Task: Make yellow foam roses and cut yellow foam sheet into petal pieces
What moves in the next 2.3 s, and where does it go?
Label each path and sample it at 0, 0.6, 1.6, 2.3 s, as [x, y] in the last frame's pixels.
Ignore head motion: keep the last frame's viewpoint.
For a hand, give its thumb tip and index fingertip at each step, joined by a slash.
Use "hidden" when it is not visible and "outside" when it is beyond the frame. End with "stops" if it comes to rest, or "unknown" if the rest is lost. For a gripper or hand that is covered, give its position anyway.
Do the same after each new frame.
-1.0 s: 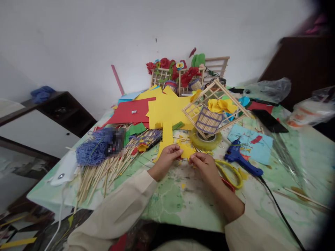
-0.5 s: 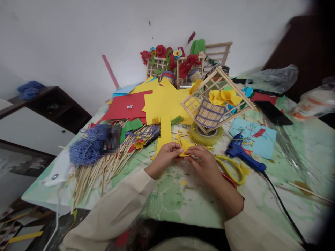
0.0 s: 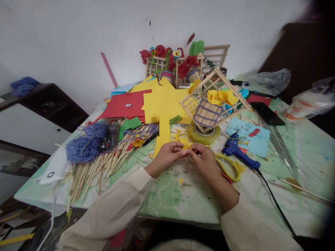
left hand: [188, 151]/[185, 148] [188, 152]/[187, 150] [190, 153]/[189, 157] [191, 154]/[187, 162]
right hand: [187, 149]/[187, 154] [186, 149]/[187, 150] [188, 149]/[189, 151] [190, 147]/[194, 158]

